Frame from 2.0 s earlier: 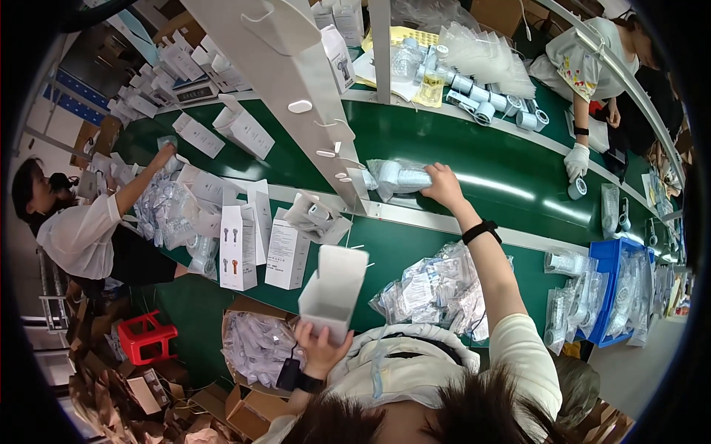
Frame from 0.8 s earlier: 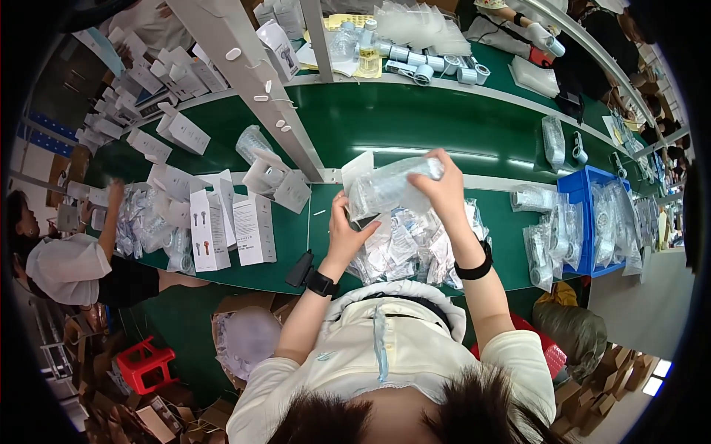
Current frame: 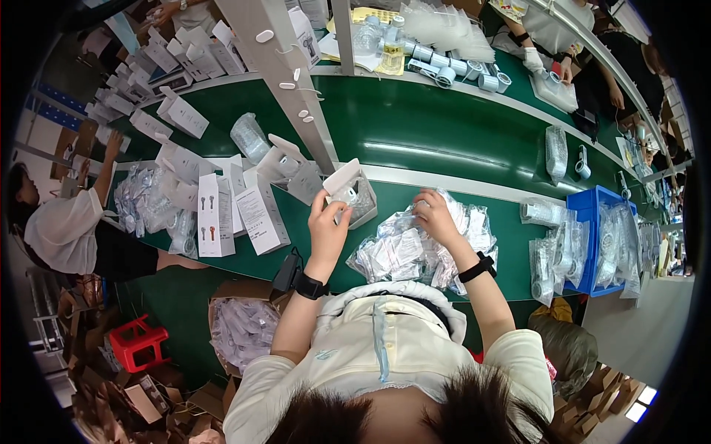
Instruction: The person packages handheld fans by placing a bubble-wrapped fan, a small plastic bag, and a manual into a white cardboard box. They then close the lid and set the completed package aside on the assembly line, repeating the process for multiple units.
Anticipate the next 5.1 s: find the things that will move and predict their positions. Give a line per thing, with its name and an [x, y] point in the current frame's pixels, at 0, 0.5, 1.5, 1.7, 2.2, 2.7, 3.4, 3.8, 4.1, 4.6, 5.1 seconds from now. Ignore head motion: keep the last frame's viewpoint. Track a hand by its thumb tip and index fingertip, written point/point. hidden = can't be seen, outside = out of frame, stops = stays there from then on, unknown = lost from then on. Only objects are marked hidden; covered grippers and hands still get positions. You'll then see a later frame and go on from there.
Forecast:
white cardboard box: [352, 195] [355, 188] [355, 174] [356, 146] [365, 158] stops
white cardboard box: [262, 216] [262, 216] [273, 212] [287, 253] [415, 237] [445, 206] [431, 194] [423, 195] [417, 205] [422, 206] [425, 206]
bubble-wrapped fan: [352, 198] [353, 189] [355, 174] [356, 147] [364, 157] stops
bubble-wrapped fan: [545, 212] [545, 212] [545, 212] [545, 212] [545, 212] [544, 212] [488, 178] [437, 196] [423, 207] stops
left hand: [349, 211]/[342, 202] [346, 195]/[340, 195] [294, 237]/[272, 216] [299, 284]/[271, 262] [390, 298]/[393, 263] [441, 238]/[430, 189] [442, 228]/[420, 202] [429, 223]/[404, 204] [416, 231]/[396, 205] [410, 213]/[403, 211] [410, 208]/[402, 206]
right hand: [419, 217]/[416, 209] [364, 217]/[352, 212] [351, 211]/[365, 161] [348, 176]/[379, 135] [416, 256]/[433, 212] [529, 211]/[532, 191] [496, 174]/[520, 171] [427, 208]/[434, 184] [465, 215]/[473, 197] [467, 225]/[471, 218] [490, 217]/[491, 213]

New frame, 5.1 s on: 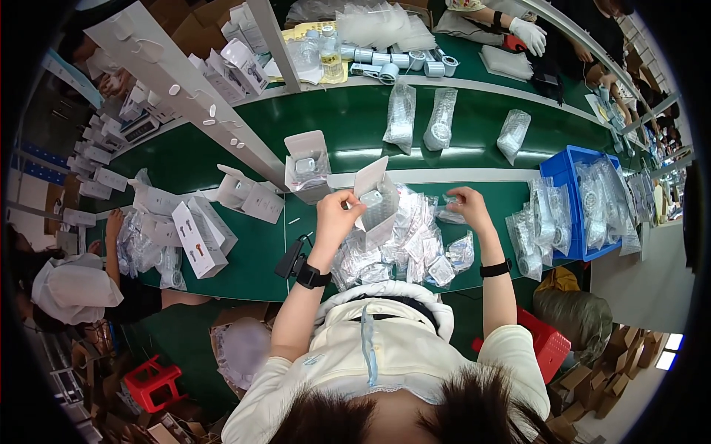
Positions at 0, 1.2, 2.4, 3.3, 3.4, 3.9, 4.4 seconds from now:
white cardboard box: [377, 203] [301, 232] [270, 226] stops
white cardboard box: [217, 226] [217, 226] [383, 195] [383, 195] [373, 187] stops
bubble-wrapped fan: [373, 200] [298, 230] hidden [266, 223] stops
bubble-wrapped fan: [523, 244] [523, 244] [524, 241] [448, 175] [414, 177] [377, 198] [374, 195]
small plastic accessory bag: [452, 208] [451, 200] [451, 200] [451, 200] [451, 200] [443, 199] [398, 195]
left hand: [363, 207]/[355, 207] [272, 237]/[265, 229] [391, 237]/[365, 186] [393, 226]/[367, 202] [391, 224]/[360, 204] [371, 220]/[349, 204] [357, 203]/[352, 200]
right hand: [455, 202]/[456, 197] [311, 260]/[307, 204] [512, 239]/[523, 232] [477, 159]/[489, 150] [417, 164]/[434, 151] [446, 202]/[450, 186] [399, 198]/[402, 184]

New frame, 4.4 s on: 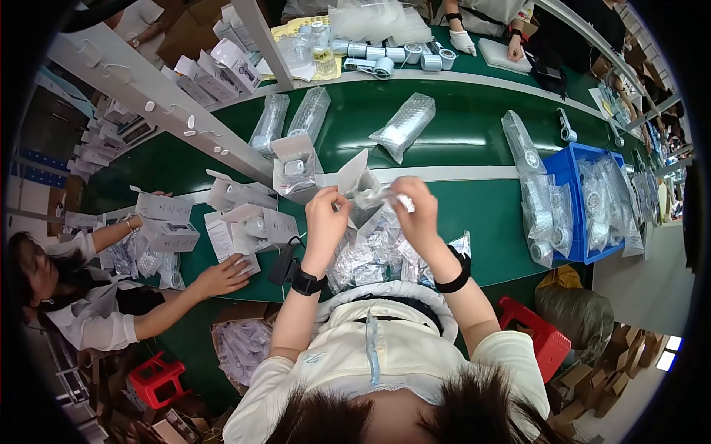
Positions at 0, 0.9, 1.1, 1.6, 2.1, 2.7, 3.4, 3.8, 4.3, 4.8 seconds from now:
white cardboard box: [297, 169] [297, 169] [297, 169] [297, 169] [306, 158] [294, 190] [277, 197] stops
white cardboard box: [262, 228] [262, 228] [262, 228] [262, 228] [266, 224] [245, 239] stops
white cardboard box: [361, 191] [309, 214] [312, 200] [316, 200] [318, 202] [326, 233] [285, 235] stops
white cardboard box: hidden hidden hidden hidden hidden [206, 256] [350, 277] [416, 247] [374, 215] [366, 224]
bubble-wrapped fan: [294, 169] [294, 169] [294, 169] [294, 169] [305, 164] [295, 194] [270, 197] stops
bubble-wrapped fan: [366, 196] [307, 219] [314, 203] [316, 204] [318, 204] [323, 232] [289, 233] stops
bubble-wrapped fan: hidden hidden hidden hidden hidden [536, 208] [536, 208] [536, 208] [529, 188] [389, 193]
left hand: [348, 205]/[343, 202] [286, 247]/[283, 242] [231, 282]/[227, 278] [228, 273]/[219, 267] [296, 244]/[273, 231] [261, 266]/[244, 250] [338, 304]/[283, 283] [421, 287]/[401, 220] [380, 248]/[362, 211] [390, 239]/[357, 220]
right hand: [389, 200]/[392, 187] [323, 240]/[327, 191] [320, 228]/[330, 179] [354, 232]/[367, 188] [342, 175]/[336, 160] [330, 187]/[323, 182] [333, 320]/[347, 248] [478, 212]/[476, 185] [525, 185]/[537, 167] [384, 200]/[403, 171]

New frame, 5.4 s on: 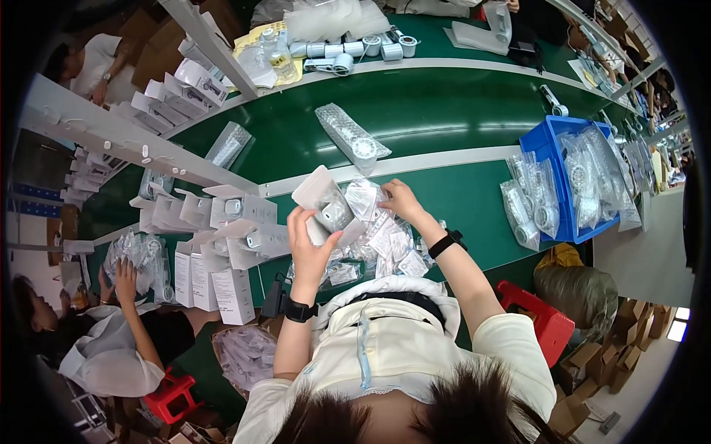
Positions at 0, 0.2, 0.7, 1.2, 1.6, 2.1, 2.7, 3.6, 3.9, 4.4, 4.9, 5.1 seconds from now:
white cardboard box: [328, 209] [331, 208] [335, 200] [331, 197] [306, 194] [284, 240] [293, 203] [277, 188] stops
white cardboard box: [233, 295] [233, 295] [233, 295] [233, 295] [233, 295] [233, 295] [233, 295] [234, 292] [226, 300] [356, 248] [336, 217] [339, 215]
bubble-wrapped fan: [332, 212] [335, 211] [335, 203] [321, 202] [306, 201] [287, 234] [297, 205] [281, 193] stops
bubble-wrapped fan: [519, 214] [519, 214] [519, 214] [519, 214] [519, 214] [519, 214] [519, 214] [519, 214] [519, 214] [519, 214] [511, 210] [496, 194]
small plastic bag with manual: [364, 198] [372, 198] [357, 232] [337, 220] [316, 218] [302, 262] [307, 225] [287, 207] [287, 207] hidden hidden hidden
pile of small plastic bags: [383, 242] [383, 242] [383, 242] [383, 242] [383, 242] [380, 223] [427, 220] stops
left hand: [338, 231]/[314, 216] [333, 228]/[322, 216] [321, 207]/[314, 207] [317, 204]/[314, 207] [287, 203]/[284, 206] [265, 247]/[259, 248] [279, 206]/[275, 211] [234, 300]/[207, 293] [241, 312]/[204, 309] [369, 304]/[314, 255] [347, 248]/[324, 223] [355, 245]/[323, 228]
right hand: [384, 202]/[379, 191] [394, 192]/[389, 183] [363, 207]/[349, 201] [343, 223]/[330, 212] [358, 230]/[362, 210] [351, 260]/[338, 238] [333, 285]/[315, 270] [322, 236]/[320, 187] [324, 235]/[322, 197] [393, 300]/[380, 224] [500, 207]/[507, 190] [510, 184]/[521, 158]

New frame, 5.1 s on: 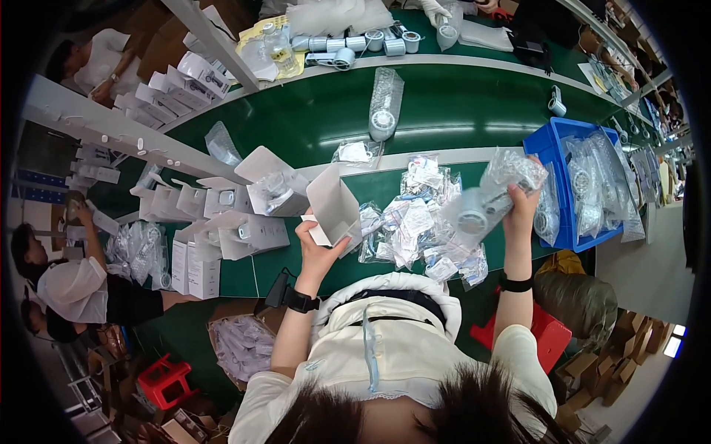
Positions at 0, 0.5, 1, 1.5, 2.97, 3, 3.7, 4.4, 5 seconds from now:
white cardboard box: [333, 209] [317, 215] [309, 246] [300, 230] [282, 216] stops
white cardboard box: [203, 272] [203, 272] [203, 272] [203, 272] [240, 304] [242, 304] [255, 293] [357, 206] [362, 206]
bubble-wrapped fan: [493, 196] [321, 224] [313, 251] hidden [283, 215] stops
bubble-wrapped fan: hidden [538, 212] [538, 212] [538, 212] [538, 212] [538, 212] [538, 212] [552, 206] [533, 181]
small plastic bag with manual: [357, 153] [357, 153] [329, 161] hidden [292, 231] stops
left hand: [347, 240]/[315, 221] [342, 243]/[305, 236] [321, 263]/[301, 253] [301, 241]/[299, 240] [241, 287]/[217, 273] [247, 285]/[223, 268] [264, 308]/[205, 305] [368, 245]/[340, 186] [370, 237]/[344, 200]
right hand: [508, 186]/[522, 160] [336, 225]/[324, 208] [351, 170]/[343, 158] [313, 260]/[307, 252] [322, 254]/[312, 233] [324, 254]/[315, 234] [294, 329]/[275, 270] [544, 195]/[554, 186] [524, 186]/[540, 161]

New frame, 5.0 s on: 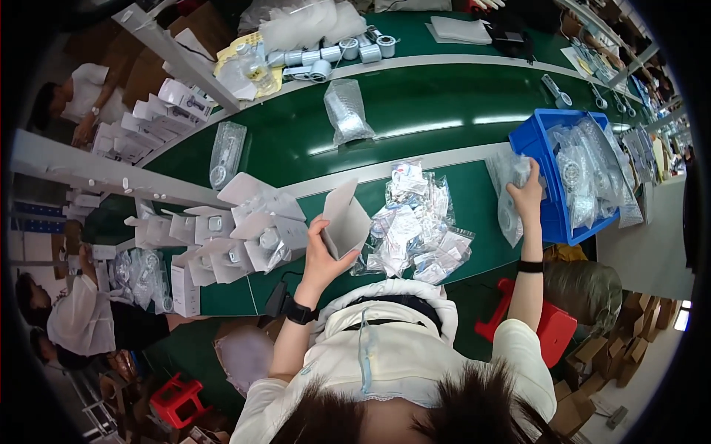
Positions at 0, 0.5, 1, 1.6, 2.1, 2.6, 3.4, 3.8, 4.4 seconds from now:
white cardboard box: [345, 221] [316, 217] [362, 239] [310, 190] [309, 189] [298, 187] [299, 194] stops
white cardboard box: [184, 289] [184, 289] [184, 289] [184, 289] [184, 289] [184, 289] [189, 283] [168, 325] [367, 254]
bubble-wrapped fan: [518, 178] [344, 219] [343, 213] [313, 194] [308, 192] [305, 193] stops
small plastic bag with manual: hidden hidden hidden [404, 181] [385, 160] [300, 186] [308, 204] stops
left hand: [356, 252]/[325, 219] [355, 247]/[314, 239] [378, 252]/[345, 232] [329, 212]/[305, 202] [308, 204]/[302, 204] [297, 204]/[293, 199] [199, 302]/[178, 291] [179, 343]/[150, 338] [376, 308]/[346, 267]
right hand: [511, 182]/[525, 155] [351, 209]/[383, 183] [354, 235]/[345, 206] [404, 158]/[401, 144] [402, 156]/[395, 148] [323, 199]/[307, 198] [361, 226]/[344, 220] [372, 257]/[358, 251] [441, 199]/[455, 163]

